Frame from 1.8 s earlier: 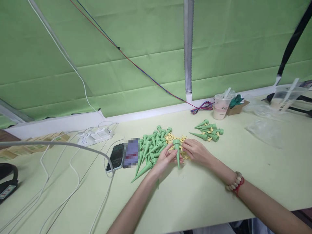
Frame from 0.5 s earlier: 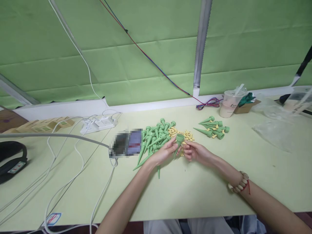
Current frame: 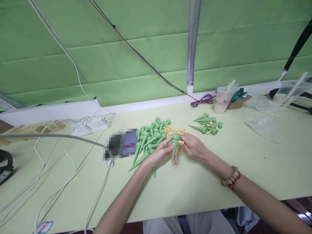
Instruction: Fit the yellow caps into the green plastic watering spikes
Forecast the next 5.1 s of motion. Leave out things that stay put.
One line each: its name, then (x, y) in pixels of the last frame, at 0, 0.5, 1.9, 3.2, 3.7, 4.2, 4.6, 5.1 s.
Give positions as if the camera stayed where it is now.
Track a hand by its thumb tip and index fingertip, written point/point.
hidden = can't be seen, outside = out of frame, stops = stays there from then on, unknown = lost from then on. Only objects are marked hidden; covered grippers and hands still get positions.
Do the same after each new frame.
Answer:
green plastic watering spike: (175, 144) (177, 142) (170, 135) (171, 139) (171, 143) (168, 139) (166, 139) (166, 137)
small yellow cap: (181, 142) (182, 143) (178, 137) (182, 135) (181, 134) (179, 136) stops
left hand: (177, 145)/(179, 135) (179, 145)/(181, 135) (168, 127)/(169, 133) (170, 128)/(174, 138) (167, 131)/(175, 135) (165, 129)/(169, 131) (166, 131)/(167, 132) (166, 132)/(168, 133)
right hand: (180, 142)/(181, 144) (181, 142)/(180, 157) (179, 139)/(175, 139) (184, 134)/(183, 133) (183, 135)/(181, 132) (180, 139)/(177, 135) stops

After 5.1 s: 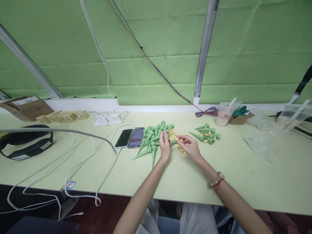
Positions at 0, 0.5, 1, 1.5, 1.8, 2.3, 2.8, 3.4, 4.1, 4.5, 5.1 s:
left hand: (166, 133)/(169, 134) (170, 135)/(171, 134) (172, 136)/(172, 135) (175, 138)/(176, 137) (173, 135)/(173, 135) (172, 134)/(172, 134) (172, 134)/(172, 136) (173, 135)/(174, 136) stops
right hand: (177, 141)/(176, 138) (176, 142)/(175, 140) (176, 142)/(175, 142) (179, 139)/(180, 153) (175, 142)/(175, 142) (176, 142)/(176, 140) (176, 143)/(175, 140) (177, 143)/(177, 147) (177, 142)/(176, 147) (176, 141)/(177, 149) (177, 142)/(179, 149)

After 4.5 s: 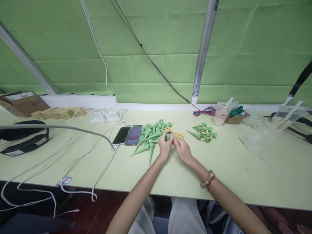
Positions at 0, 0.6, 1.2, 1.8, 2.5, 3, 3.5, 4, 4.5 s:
green plastic watering spike: (168, 136) (167, 136) (167, 134) (169, 136) (174, 138) (197, 129) (195, 133) (193, 134) (192, 134)
green plastic watering spike: (151, 151) (151, 151) (151, 151) (151, 151) (151, 151) (151, 151) (151, 152) (155, 150) (158, 149)
left hand: (171, 134)/(172, 133) (171, 134)/(172, 132) (171, 132)/(171, 132) (173, 134)/(173, 134) (171, 134)/(172, 132) (174, 138)/(171, 131) (152, 157)/(152, 154) (151, 158)/(154, 156) (150, 156)/(151, 154)
right hand: (174, 138)/(174, 146) (174, 139)/(176, 146) (173, 138)/(175, 145) (175, 140)/(174, 143) (174, 137)/(172, 136) (193, 128)/(194, 130) (190, 134)/(191, 136) (190, 137)/(187, 135) (190, 137)/(187, 135)

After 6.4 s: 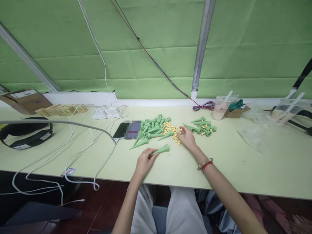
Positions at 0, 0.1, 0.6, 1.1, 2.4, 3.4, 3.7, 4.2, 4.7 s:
green plastic watering spike: (163, 150) (162, 149) (163, 149) (163, 150) (140, 140) (160, 125) (161, 124) (162, 126) (164, 128)
small yellow cap: hidden hidden hidden hidden (175, 132) (183, 124) (180, 126) (183, 122) (185, 123)
left hand: (157, 153)/(158, 152) (157, 152)/(158, 152) (157, 153)/(158, 152) (157, 152)/(158, 153) (140, 147)/(141, 147) (166, 124)/(164, 126) (169, 128)/(165, 125) (165, 125)/(167, 128) (166, 125)/(165, 129)
right hand: (178, 133)/(179, 128) (181, 133)/(179, 126) (179, 133)/(179, 127) (187, 132)/(182, 128) (176, 134)/(174, 131) (181, 127)/(185, 123) (179, 125)/(180, 122) (184, 122)/(184, 121) (185, 122)/(185, 119)

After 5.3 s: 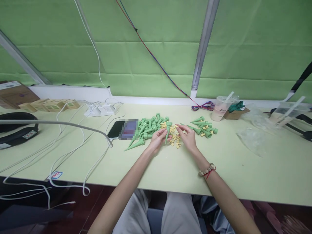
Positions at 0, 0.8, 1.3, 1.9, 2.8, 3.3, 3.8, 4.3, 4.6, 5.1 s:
small yellow cap: (176, 126) (174, 129) (173, 130) (172, 129) (173, 133) (173, 130) (172, 130) (173, 131) (171, 131) (174, 133)
left hand: (169, 131)/(169, 130) (171, 134)/(167, 137) (170, 134)/(168, 138) (172, 133)/(169, 133) (171, 135)/(168, 139) (171, 134)/(171, 136) (169, 134)/(169, 137) (170, 134)/(170, 136) (169, 134)/(169, 136) (170, 137)/(171, 139)
right hand: (177, 127)/(175, 125) (175, 130)/(174, 130) (173, 129)/(173, 132) (173, 132)/(171, 128) (173, 130)/(175, 135) (173, 133)/(172, 133) (173, 133)/(171, 133) (171, 130)/(174, 136) (171, 131)/(171, 132) (174, 132)/(174, 140)

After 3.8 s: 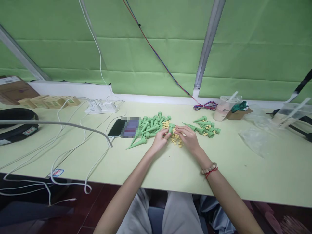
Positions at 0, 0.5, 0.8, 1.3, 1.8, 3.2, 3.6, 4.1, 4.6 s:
right hand: (176, 132)/(174, 132) (175, 129)/(177, 135) (174, 130)/(174, 131) (177, 131)/(177, 139) (175, 129)/(179, 138) (177, 128)/(175, 134) (177, 132)/(173, 131) (177, 133)/(176, 135) (176, 130)/(178, 134)

